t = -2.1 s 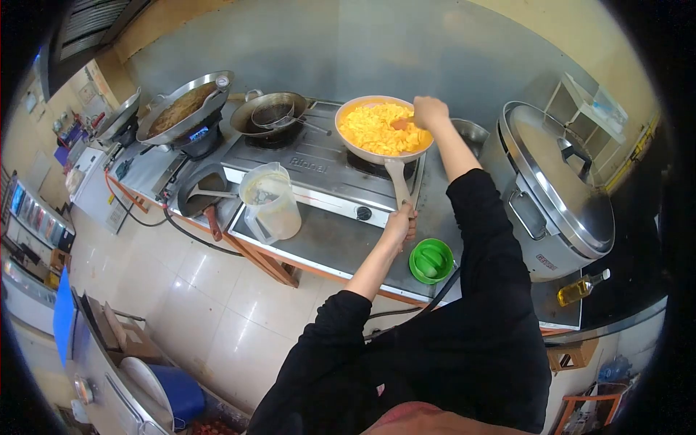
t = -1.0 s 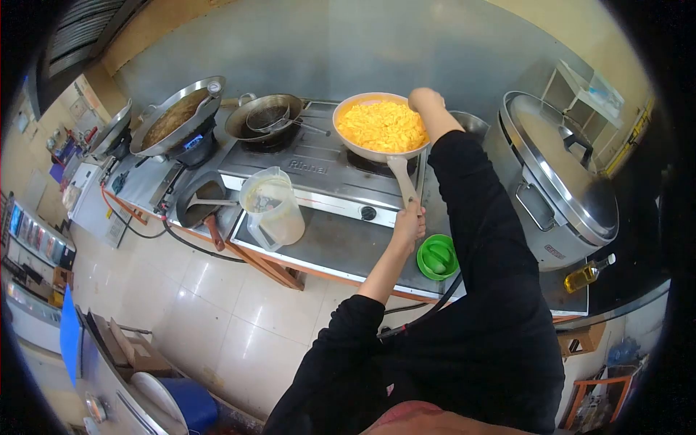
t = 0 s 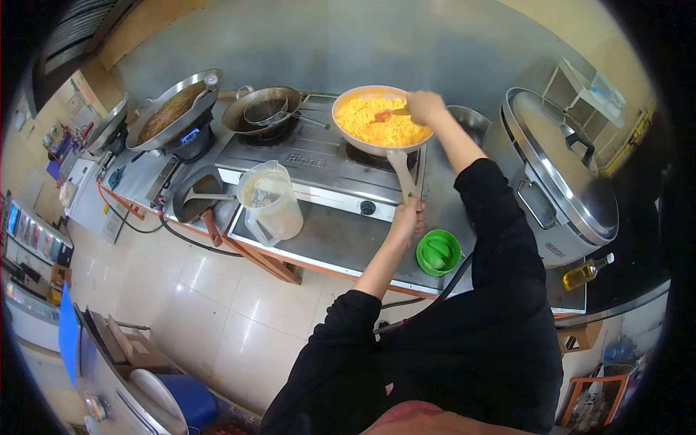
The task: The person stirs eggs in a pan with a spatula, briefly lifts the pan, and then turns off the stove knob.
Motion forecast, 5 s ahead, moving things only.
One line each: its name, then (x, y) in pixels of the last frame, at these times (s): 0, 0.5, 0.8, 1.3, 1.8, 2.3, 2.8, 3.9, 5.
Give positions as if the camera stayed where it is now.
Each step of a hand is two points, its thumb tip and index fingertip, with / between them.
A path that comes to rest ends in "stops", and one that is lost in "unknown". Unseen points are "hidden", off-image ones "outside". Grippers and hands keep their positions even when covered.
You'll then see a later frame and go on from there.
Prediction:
spatula with wooden handle: (393, 113) (385, 111) (413, 101) (406, 121) (413, 128) (377, 118) (382, 135) (379, 111) (359, 112)
left hand: (416, 194)/(421, 208) (413, 194)/(418, 207) (413, 194)/(422, 203) (415, 196)/(419, 206) (416, 196)/(422, 202) (405, 199)/(409, 205) (401, 197)/(405, 205) (401, 196)/(405, 204) (390, 192)/(393, 201)
right hand: (417, 113)/(414, 107) (414, 109)/(418, 104) (428, 93)/(428, 87) (419, 111)/(422, 109) (417, 124)/(424, 120) (397, 128)/(399, 121) (395, 138)/(406, 122) (387, 108)/(403, 110) (373, 118)/(374, 111)

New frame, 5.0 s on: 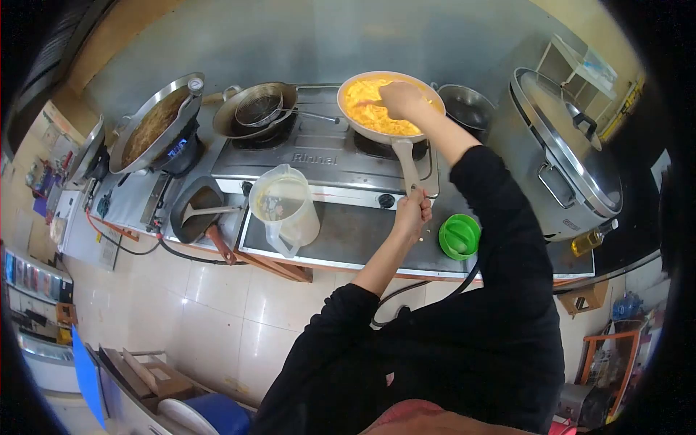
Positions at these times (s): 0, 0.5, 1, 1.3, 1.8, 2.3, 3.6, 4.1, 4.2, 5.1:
spatula with wooden handle: (375, 103) (393, 113) (386, 122) (386, 124) (383, 125) (382, 126) (396, 134) (399, 135) (397, 137) (393, 112)
left hand: (421, 187)/(425, 195) (409, 191)/(418, 199) (385, 208)/(388, 214) (380, 202)/(394, 208) (379, 203)/(390, 204) (379, 203)/(393, 204) (377, 203)/(392, 203) (379, 179)/(404, 183) (393, 169)/(410, 175) (409, 172)/(415, 180)
right hand: (391, 109)/(390, 101) (417, 111)/(407, 104) (404, 119)/(405, 109) (404, 122)/(403, 111) (402, 124)/(401, 112) (401, 124)/(400, 114) (414, 133)/(413, 121) (429, 134)/(421, 121) (426, 137)/(419, 125) (418, 112)/(423, 107)

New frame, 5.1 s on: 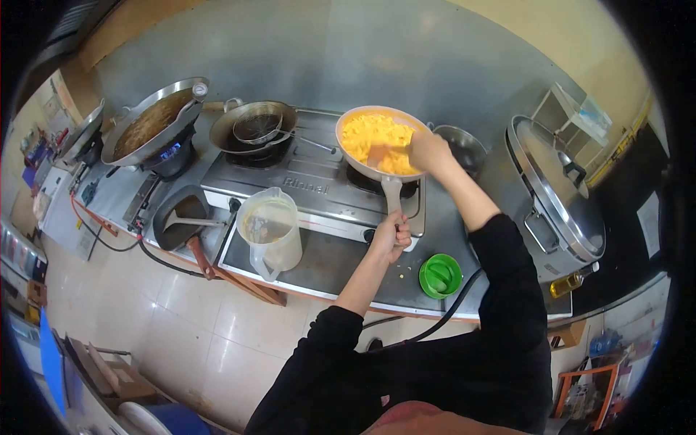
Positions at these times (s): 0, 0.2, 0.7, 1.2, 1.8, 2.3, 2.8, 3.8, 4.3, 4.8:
spatula with wooden handle: (391, 150) (408, 128) (400, 165) (382, 132) (397, 128) (386, 147) (380, 140) (395, 132) (424, 124) (411, 131)
right hand: (416, 153)/(421, 148) (427, 130)/(434, 129) (426, 174)/(426, 169) (405, 139)/(404, 136) (427, 140)/(424, 134) (411, 159)/(406, 154) (393, 157)/(380, 144) (401, 133)/(416, 127) (441, 132)/(459, 130) (422, 142)/(422, 136)

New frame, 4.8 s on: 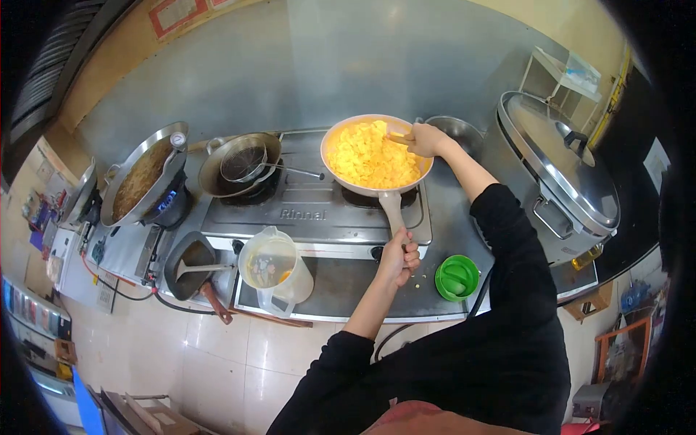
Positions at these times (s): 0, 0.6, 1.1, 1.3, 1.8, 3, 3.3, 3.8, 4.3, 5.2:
beige frying pan with scrambled eggs: (376, 157) (377, 157) (417, 181) (415, 182) (410, 168) (383, 154) stops
spatula with wooden handle: (397, 138) (388, 168) (422, 168) (453, 186) (447, 163) (386, 146) (382, 159) (422, 139) (407, 163) (405, 153)
right hand: (411, 148)/(409, 140) (400, 184)/(391, 173) (425, 193)/(426, 179) (455, 221)/(453, 206) (456, 197)/(457, 187) (408, 141)/(408, 136) (399, 158)/(399, 152) (426, 143)/(437, 146) (430, 187)/(422, 177) (432, 153)/(431, 147)

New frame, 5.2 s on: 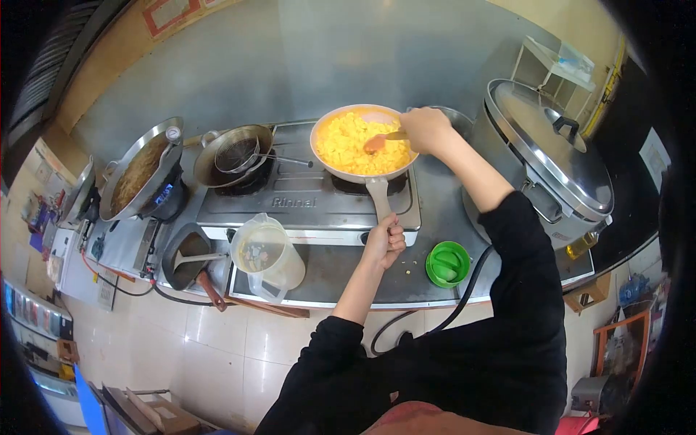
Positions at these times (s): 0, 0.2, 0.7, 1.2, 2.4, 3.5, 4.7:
spatula with wooden handle: (387, 138) (389, 164) (383, 167) (398, 161) (366, 142) (365, 124) (372, 112)
right hand: (414, 137)/(413, 131) (410, 168)/(408, 167) (398, 174)/(401, 169) (415, 161)/(415, 154) (376, 143)/(392, 137) (392, 128)/(384, 119) (391, 112)/(392, 111)

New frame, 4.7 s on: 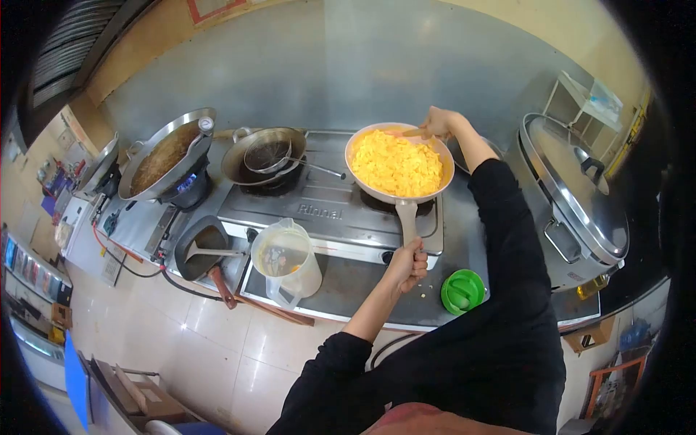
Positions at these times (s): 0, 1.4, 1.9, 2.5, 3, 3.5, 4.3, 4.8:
spatula with wooden handle: (411, 133) (410, 163) (413, 163) (436, 171) (437, 172) (451, 157) (434, 171) (423, 162)
right hand: (430, 135)/(430, 134) (441, 163)/(437, 155) (434, 165)/(439, 153) (455, 169)/(457, 157) (451, 170)/(456, 153) (472, 156)/(472, 146) (451, 194)/(442, 169) (453, 164)/(441, 161)

